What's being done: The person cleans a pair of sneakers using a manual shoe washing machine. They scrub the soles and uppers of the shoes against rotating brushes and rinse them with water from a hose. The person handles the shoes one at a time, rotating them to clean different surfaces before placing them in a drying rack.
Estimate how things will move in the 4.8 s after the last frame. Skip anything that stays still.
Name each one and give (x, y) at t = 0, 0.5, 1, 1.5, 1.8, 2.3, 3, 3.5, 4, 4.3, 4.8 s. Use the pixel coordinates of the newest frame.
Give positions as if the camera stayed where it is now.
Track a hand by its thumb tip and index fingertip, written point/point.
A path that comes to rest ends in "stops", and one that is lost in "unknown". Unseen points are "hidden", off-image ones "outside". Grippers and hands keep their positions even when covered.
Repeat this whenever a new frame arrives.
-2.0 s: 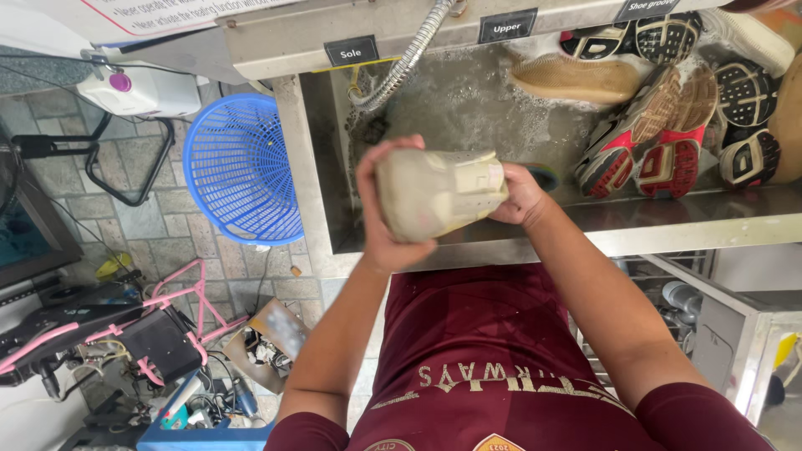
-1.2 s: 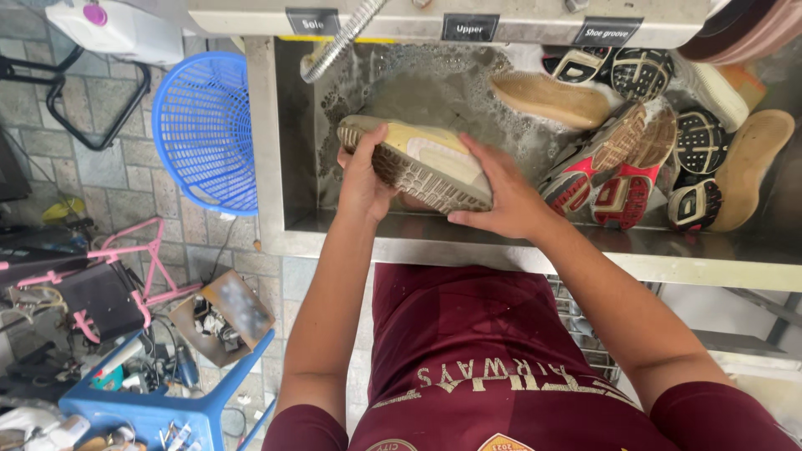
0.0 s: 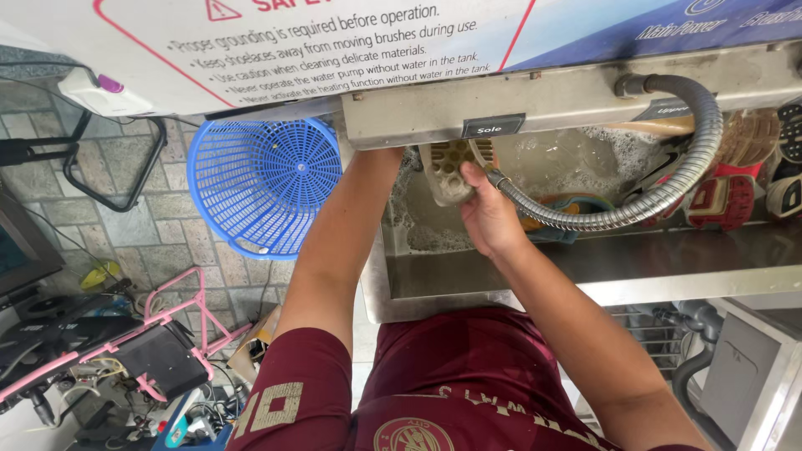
cream and yellow sneaker: (454, 165) (467, 177) (460, 192) (471, 179) (466, 161) (459, 153) (446, 151) (439, 145) (459, 151) (479, 164) (480, 186)
left hand: (375, 65)/(405, 59) (388, 72)/(419, 68) (411, 114)/(452, 121) (421, 95)/(442, 97) (395, 80)/(419, 73) (410, 82)/(435, 76) (419, 102)/(438, 103) (411, 111)/(427, 114) (398, 63)/(420, 58) (425, 75)/(449, 66) (421, 110)/(446, 108)
right hand: (469, 168)/(454, 152) (478, 207)/(475, 176) (473, 268)/(488, 205) (459, 240)/(488, 175) (443, 182)/(458, 151) (429, 146)/(459, 109) (448, 127)/(453, 111) (445, 111)/(449, 102) (436, 177)/(493, 128) (454, 210)/(514, 154) (463, 251)/(516, 199)

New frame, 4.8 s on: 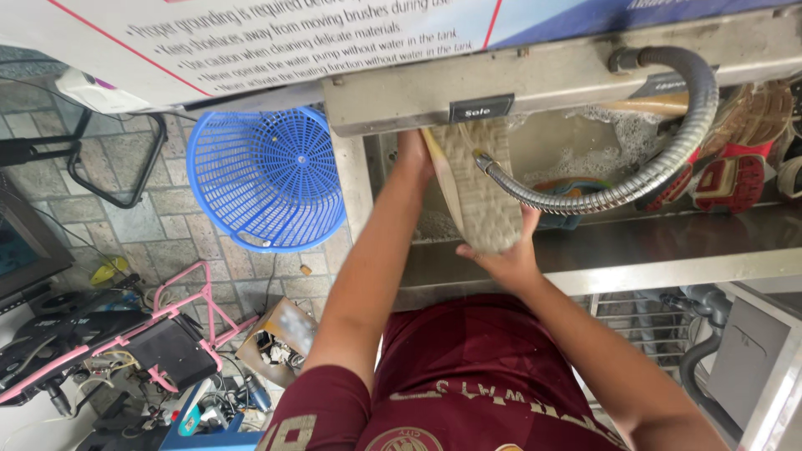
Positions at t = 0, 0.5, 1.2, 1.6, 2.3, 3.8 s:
cream and yellow sneaker: (476, 178) (466, 154) (494, 206) (478, 163) (495, 144) (444, 144)
left hand: (412, 101)/(438, 97) (380, 53)/(408, 43) (429, 169)/(445, 145) (432, 153)/(414, 124) (419, 131)/(411, 105) (393, 157)/(394, 122)
right hand: (460, 247)/(513, 192) (474, 179)/(500, 137) (571, 243)/(560, 195) (550, 185)/(537, 144) (556, 123)/(539, 95) (513, 128)/(491, 115)

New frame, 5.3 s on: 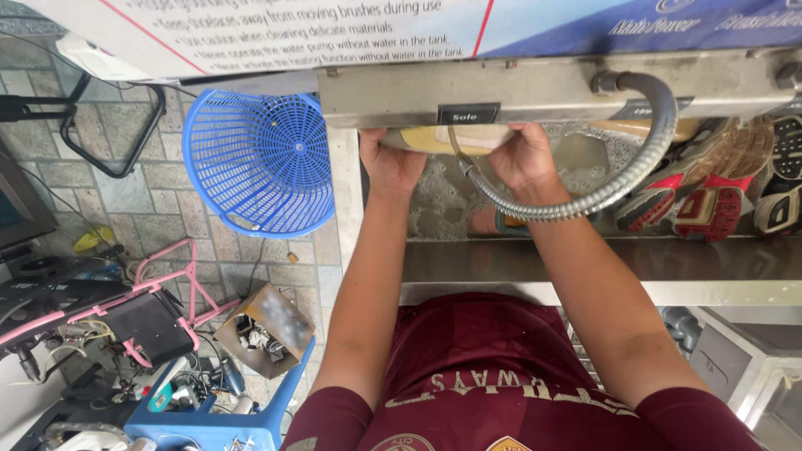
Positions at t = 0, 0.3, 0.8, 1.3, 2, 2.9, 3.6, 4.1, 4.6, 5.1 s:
cream and yellow sneaker: (447, 137) (442, 145) (439, 154) (422, 142) (422, 142) (420, 152) (410, 195) (419, 204) (423, 197) (445, 175)
left hand: (384, 124)/(389, 95) (388, 154)/(398, 116) (368, 160)/(358, 124) (353, 124)/(350, 98) (357, 122)/(353, 98) (356, 150)/(352, 118) (355, 221)/(350, 190) (374, 241)/(366, 206) (377, 233)/(376, 201) (417, 234)/(404, 201)
right hand: (510, 118)/(498, 94) (512, 142)/(488, 129) (505, 158)/(493, 159) (508, 115)/(486, 94) (531, 93)/(490, 80) (526, 107)/(488, 90) (553, 186)/(548, 162) (720, 319)/(730, 306) (619, 358)/(641, 345) (440, 228)/(444, 207)

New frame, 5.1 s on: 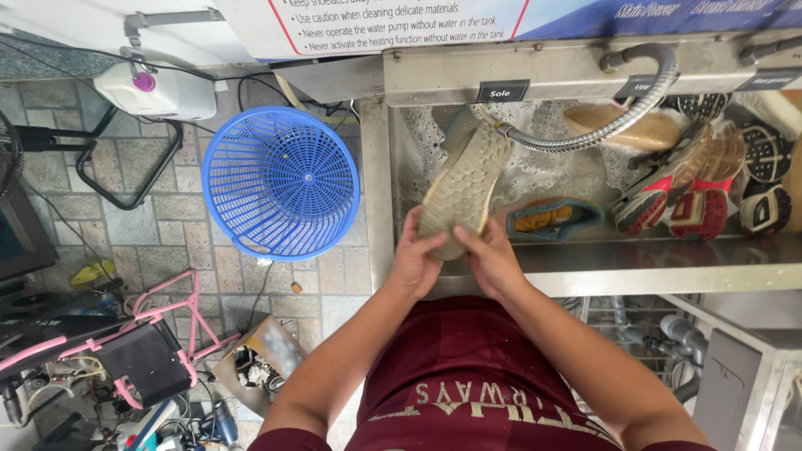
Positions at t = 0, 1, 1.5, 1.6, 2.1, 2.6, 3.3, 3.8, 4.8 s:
cream and yellow sneaker: (466, 183) (490, 145) (460, 141) (455, 138) (458, 140) (451, 142) (480, 140) (477, 154) (426, 135)
left hand: (442, 236)/(428, 208) (417, 130)/(431, 125) (399, 109)/(422, 102) (404, 108)/(423, 101) (407, 105)/(429, 99) (408, 106)/(427, 99) (402, 115)/(433, 108) (382, 137)/(418, 127) (360, 105)/(380, 103)
right hand: (464, 229)/(465, 214) (525, 143)/(499, 136) (498, 124)/(493, 115) (500, 116)/(494, 111) (498, 121)/(494, 117) (501, 116)/(492, 110) (505, 151)/(496, 142) (517, 178)/(506, 152) (515, 73)/(474, 72)

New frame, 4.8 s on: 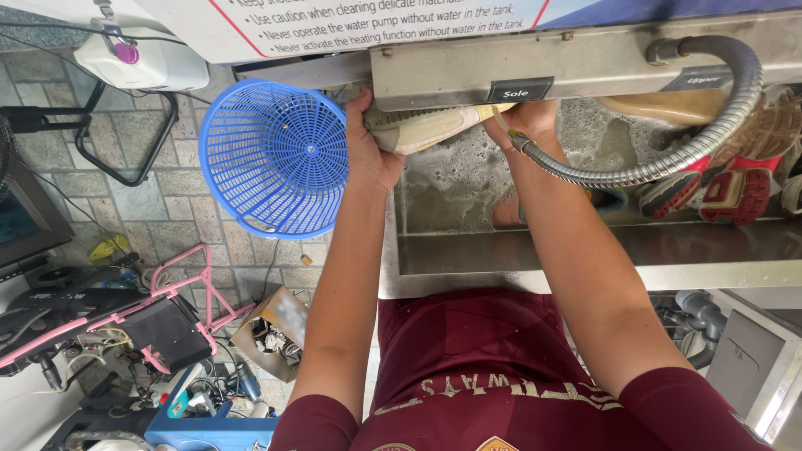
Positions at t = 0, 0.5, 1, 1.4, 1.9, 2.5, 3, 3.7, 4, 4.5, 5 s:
cream and yellow sneaker: (439, 125) (436, 132) (438, 135) (444, 129) (495, 190) (544, 211) (535, 219) (467, 198) (446, 194) (445, 171) (447, 158)
left hand: (362, 93)/(385, 86) (360, 116)/(388, 100) (366, 124)/(393, 108) (368, 126)/(395, 108) (392, 202)/(418, 155) (452, 238)/(460, 192) (434, 249)/(448, 191) (408, 252)/(422, 237) (375, 125)/(435, 118) (358, 89)/(411, 69) (387, 79)/(428, 70)
right hand: (547, 50)/(497, 50) (541, 62)/(497, 50) (547, 57)/(503, 43) (553, 70)/(511, 49) (611, 147)/(555, 130) (653, 176)/(604, 143) (637, 198)/(619, 162) (477, 221)/(491, 167) (469, 187)/(446, 152) (487, 187)/(476, 144) (474, 149)/(460, 126)

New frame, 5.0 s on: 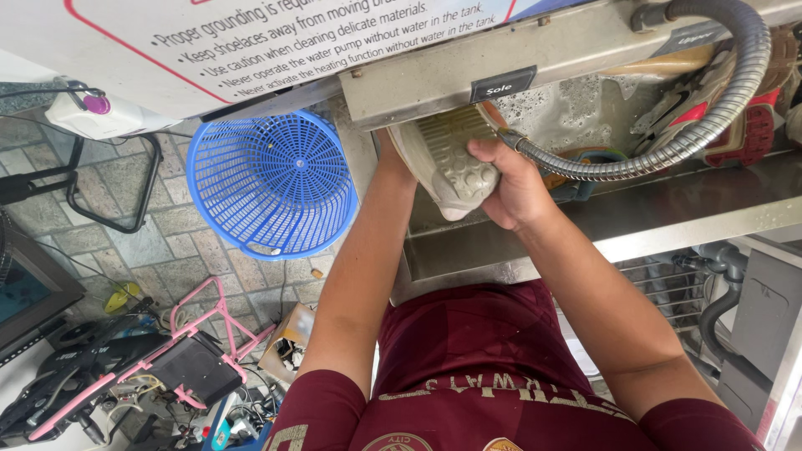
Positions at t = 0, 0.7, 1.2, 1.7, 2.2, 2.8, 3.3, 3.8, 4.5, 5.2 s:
cream and yellow sneaker: (449, 158) (449, 143) (452, 167) (441, 162) (469, 181) (485, 152) (471, 154) (529, 194) (465, 165) (434, 139)
left hand: (374, 89)/(412, 72) (402, 59)/(446, 54) (378, 99)/(428, 85) (365, 88)/(404, 75) (373, 144)/(408, 120) (390, 122)/(393, 95) (377, 102)/(407, 85) (448, 210)/(452, 150) (470, 216)/(447, 194) (374, 94)/(410, 84)
right hand: (478, 148)/(459, 125) (473, 126)/(475, 90) (492, 196)/(472, 144) (485, 170)/(461, 121) (549, 199)/(503, 158) (525, 175)/(528, 112) (482, 172)/(511, 110) (589, 249)/(612, 178) (483, 199)/(486, 155) (458, 131)/(442, 109)

